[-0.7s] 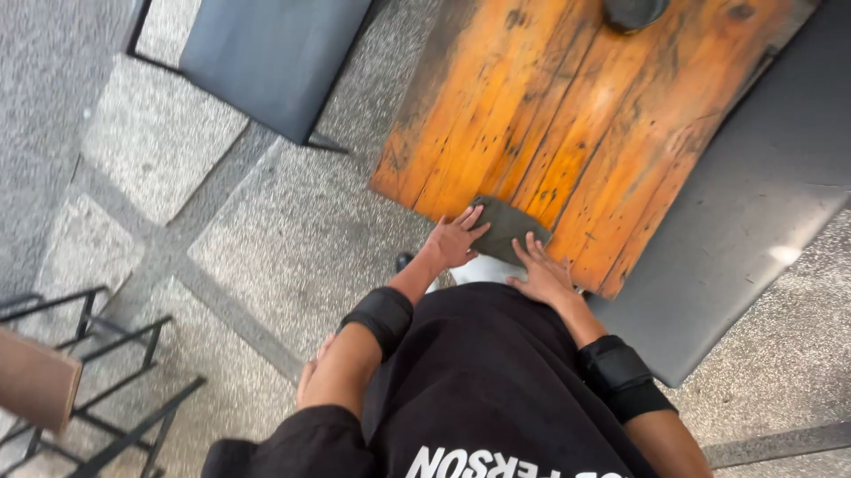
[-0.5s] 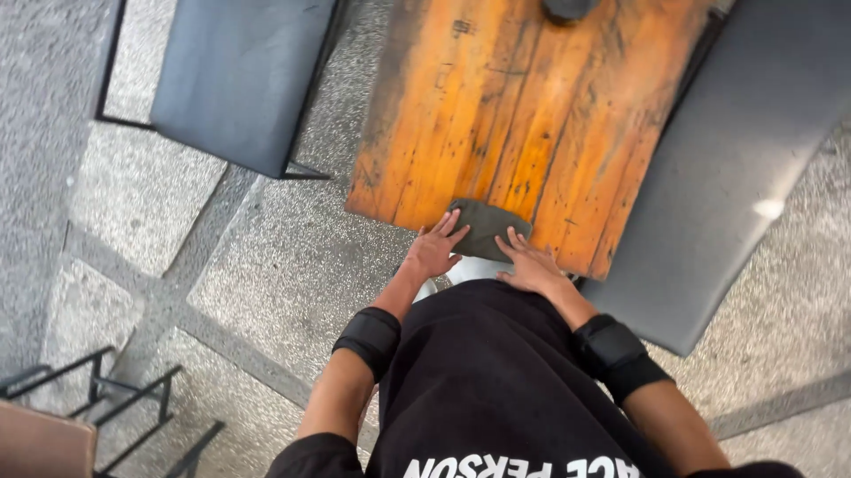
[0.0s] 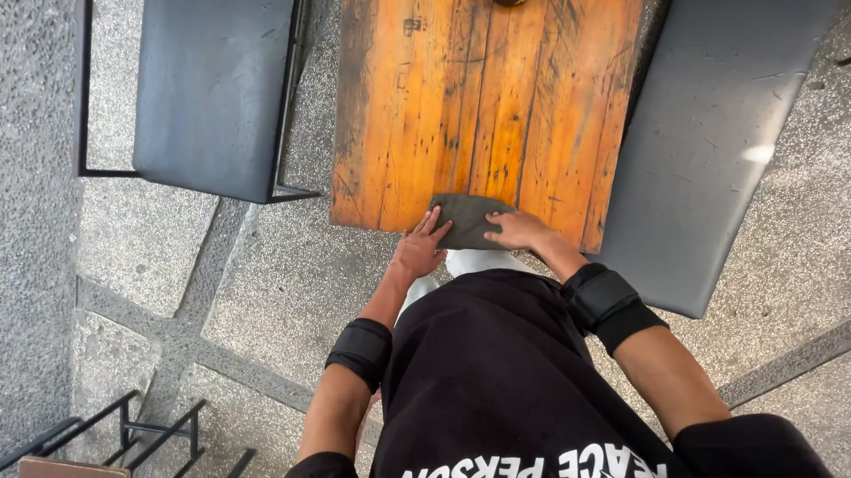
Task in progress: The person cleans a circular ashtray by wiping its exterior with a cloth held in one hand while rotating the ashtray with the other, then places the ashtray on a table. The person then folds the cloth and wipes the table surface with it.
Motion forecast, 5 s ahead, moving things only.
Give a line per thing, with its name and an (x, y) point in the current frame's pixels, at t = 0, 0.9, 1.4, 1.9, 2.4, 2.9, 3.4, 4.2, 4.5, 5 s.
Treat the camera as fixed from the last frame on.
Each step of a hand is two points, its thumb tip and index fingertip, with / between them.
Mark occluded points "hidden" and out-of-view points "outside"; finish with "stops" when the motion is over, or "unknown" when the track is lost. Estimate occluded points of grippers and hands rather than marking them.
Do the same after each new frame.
left hand: (444, 253)/(450, 222) (437, 228)/(436, 205) (394, 281)/(392, 270) (294, 234)/(309, 229) (284, 242)/(303, 235) (284, 240)/(302, 233) (275, 247)/(294, 241) (273, 255)/(289, 249) (279, 257)/(293, 252) (279, 259)/(292, 254)
right hand: (485, 236)/(487, 215) (482, 241)/(489, 214) (486, 229)/(496, 212) (507, 221)/(520, 185) (505, 213)/(519, 176) (507, 212)/(525, 177) (487, 223)/(505, 190) (472, 223)/(490, 193) stops

